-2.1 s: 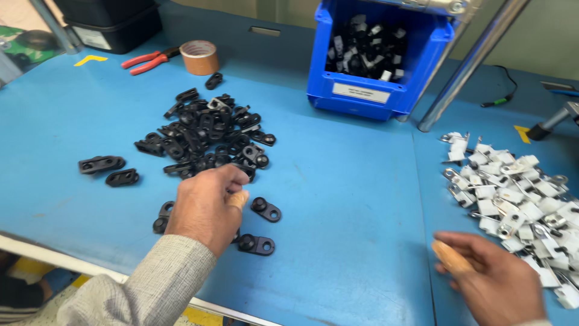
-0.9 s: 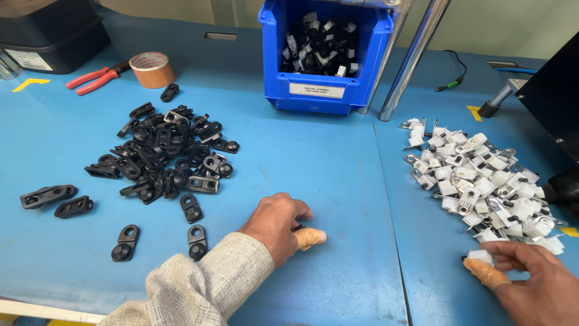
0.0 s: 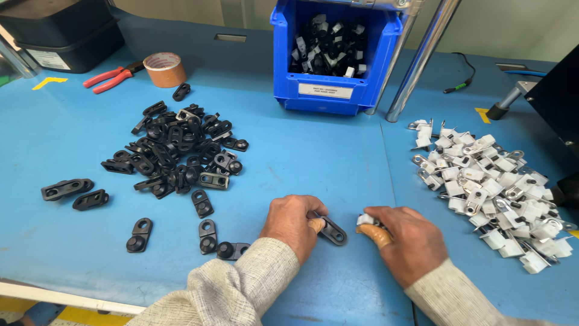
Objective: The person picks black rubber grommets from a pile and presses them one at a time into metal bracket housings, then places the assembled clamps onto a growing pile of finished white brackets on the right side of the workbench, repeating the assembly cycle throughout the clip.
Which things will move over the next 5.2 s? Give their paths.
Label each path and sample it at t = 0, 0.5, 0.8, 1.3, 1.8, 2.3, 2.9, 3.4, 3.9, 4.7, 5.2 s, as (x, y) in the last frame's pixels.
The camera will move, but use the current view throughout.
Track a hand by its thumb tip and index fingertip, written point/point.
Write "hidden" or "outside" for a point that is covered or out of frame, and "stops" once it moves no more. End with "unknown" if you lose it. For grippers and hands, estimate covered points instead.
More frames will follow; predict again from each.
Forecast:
black rubber grommet: (329, 230) (348, 237) (347, 226) (346, 224) (342, 225) (341, 233) (340, 228) (340, 230) (340, 235) stops
white and metal bracket: (366, 220) (351, 218) (351, 223) (349, 223) (347, 214) (344, 215) (344, 220) (347, 222) (336, 234) stops
left hand: (319, 225)/(324, 216) (330, 230)/(327, 220) (336, 236)/(325, 231) (332, 222)/(330, 221) (339, 236)/(331, 238) (331, 220)/(329, 230) (340, 236)/(337, 223) (351, 249)/(339, 219) (343, 248)/(339, 221) (346, 244)/(342, 222) (343, 241)/(331, 224)
right hand: (366, 229)/(368, 207) (355, 231)/(357, 206) (355, 235)/(354, 212) (352, 231)/(346, 212) (349, 218)/(346, 205) (345, 225)/(339, 202) (351, 228)/(345, 203) (347, 229)/(346, 217) (352, 237)/(348, 235) (359, 254)/(354, 245) (360, 253)/(351, 240)

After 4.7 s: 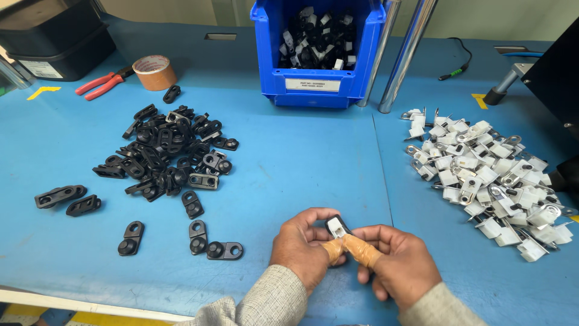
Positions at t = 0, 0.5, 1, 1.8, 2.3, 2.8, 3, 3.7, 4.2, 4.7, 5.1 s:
black rubber grommet: (339, 228) (337, 232) (336, 236) (348, 234) (347, 223) (339, 218) (334, 219) (352, 227) (348, 226) (344, 221) (340, 218)
white and metal bracket: (337, 229) (333, 230) (334, 238) (351, 236) (348, 223) (339, 217) (334, 218) (352, 228) (349, 226) (345, 221) (340, 218)
left hand: (343, 239)/(339, 217) (340, 236)/(328, 219) (347, 247)/(329, 231) (352, 237)/(343, 236) (348, 224)/(347, 232) (345, 222)/(339, 225) (337, 220)/(335, 229) (356, 235)/(345, 235) (355, 233)/(341, 233) (351, 229)/(339, 231) (340, 215)/(338, 228)
right hand: (357, 248)/(353, 240) (358, 247)/(350, 234) (352, 240)/(350, 238) (371, 202)/(357, 221) (359, 221)/(358, 228) (359, 220)/(352, 223) (368, 240)/(347, 224) (383, 216)/(365, 215) (365, 204)/(355, 210) (362, 218)/(354, 217) (370, 252)/(359, 225)

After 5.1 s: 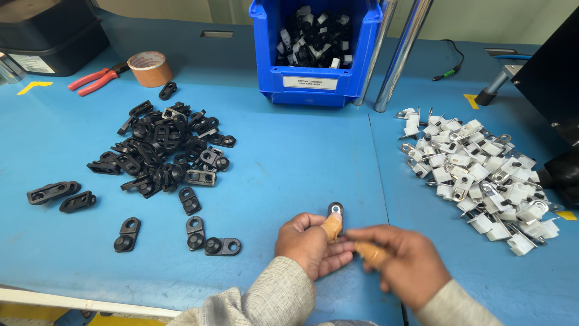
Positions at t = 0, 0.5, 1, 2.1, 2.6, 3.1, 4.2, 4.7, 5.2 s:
black rubber grommet: (336, 215) (341, 220) (334, 41) hidden hidden hidden hidden hidden hidden
black rubber grommet: (223, 246) (223, 246) hidden (331, 223) (338, 249) (335, 250) (334, 247) (339, 225) (329, 224)
white and metal bracket: (336, 215) (339, 217) (324, 48) hidden hidden hidden hidden hidden hidden
white and metal bracket: hidden hidden hidden hidden (500, 200) (395, 217) (354, 201) (345, 211) (338, 222)
left hand: (336, 212)/(334, 225) (340, 230)/(330, 223) (282, 208)/(273, 196) (333, 222)/(326, 210) (334, 242)/(339, 229) (334, 245)/(333, 232) (334, 246)/(322, 237) (329, 226)/(325, 219) (323, 225)/(325, 234)
right hand: (365, 248)/(355, 222) (359, 212)/(352, 206) (351, 82)/(352, 67) (350, 233)/(342, 219) (501, 217)/(516, 201) (411, 219)/(392, 212) (351, 211)/(354, 188) (346, 224)/(351, 200) (356, 235)/(344, 211)

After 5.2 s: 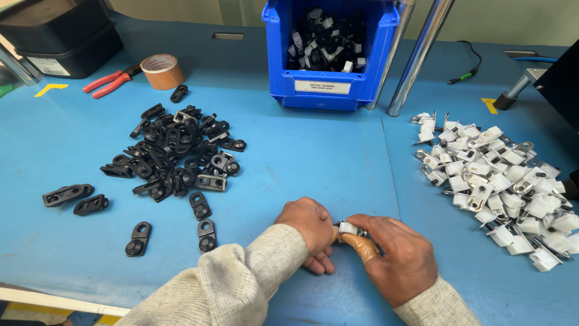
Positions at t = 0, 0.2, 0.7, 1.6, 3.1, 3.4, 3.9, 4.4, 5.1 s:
white and metal bracket: (348, 228) (346, 231) (348, 219) (348, 214) (334, 235) (330, 231) (332, 227) (330, 229) (342, 226)
left hand: (333, 231)/(335, 240) (332, 226)/(334, 235) (351, 237)/(333, 245) (342, 229)/(327, 224) (343, 247)/(335, 224) (340, 243)/(330, 219) (341, 238)/(332, 218) (340, 238)/(329, 220) (335, 226)/(332, 224)
right hand: (366, 242)/(355, 217) (361, 240)/(347, 219) (347, 228)/(347, 203) (347, 220)/(347, 202) (349, 228)/(344, 231) (357, 252)/(345, 228) (354, 233)/(347, 234) (349, 245)/(345, 237) (358, 210)/(351, 217)

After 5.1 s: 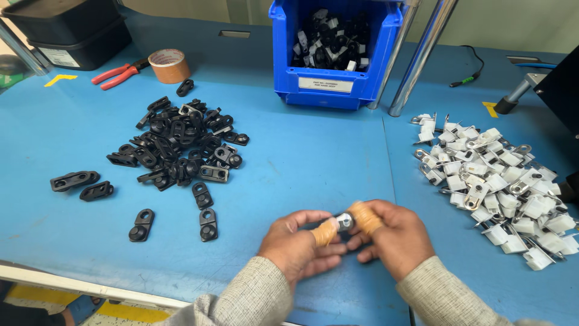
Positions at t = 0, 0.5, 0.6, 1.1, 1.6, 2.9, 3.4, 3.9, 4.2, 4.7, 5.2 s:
black rubber grommet: (337, 224) (341, 212) (340, 211) (344, 216) (341, 222) (335, 222) (335, 220) (333, 218) (350, 224) (333, 234) hidden
white and metal bracket: (340, 223) (342, 210) (342, 209) (345, 216) (343, 221) (338, 221) (336, 219) (333, 216) (351, 223) (337, 229) hidden
left hand: (333, 222)/(331, 221) (340, 220)/(341, 220) (339, 217)/(338, 219) (342, 219)/(338, 223) (348, 226)/(337, 229) (340, 228)/(333, 228) (336, 223)/(333, 229) (332, 214)/(330, 229) (356, 225)/(344, 232) (337, 243)/(327, 224) (193, 201)/(187, 186)
right hand: (357, 207)/(350, 215) (357, 219)/(350, 216) (362, 224)/(353, 215) (356, 203)/(350, 215) (363, 207)/(353, 213) (353, 213)/(349, 220) (359, 244)/(345, 216) (354, 263)/(342, 247) (362, 219)/(354, 207) (349, 209)/(342, 212) (345, 200)/(341, 191)

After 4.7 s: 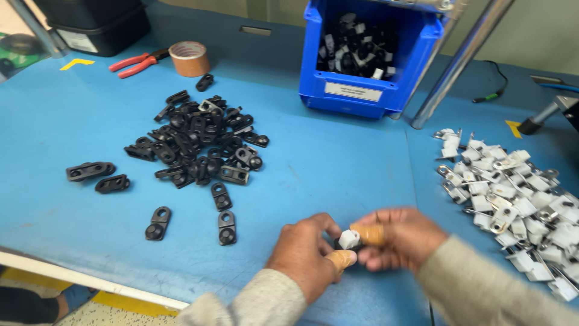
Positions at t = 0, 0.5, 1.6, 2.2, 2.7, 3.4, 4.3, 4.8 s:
black rubber grommet: (157, 224) hidden (352, 241) (355, 280) (345, 264) (353, 264) (362, 248) (352, 240)
white and metal bracket: hidden hidden hidden hidden hidden (396, 211) (365, 228) (355, 236)
pile of white brackets: (512, 207) (512, 207) (512, 207) (512, 210) (511, 223) stops
left hand: (350, 254)/(340, 233) (206, 199)/(200, 183) (341, 232)/(337, 236) (347, 265)/(341, 265) (334, 255)/(329, 249) (345, 253)/(334, 252) (347, 235)/(338, 237) (336, 233)/(339, 246)
right hand: (362, 219)/(353, 221) (358, 210)/(354, 200) (398, 233)/(397, 211) (444, 217)/(458, 193) (507, 232)/(499, 210) (386, 221)/(395, 194) (363, 242)/(370, 219) (363, 254)/(361, 227)

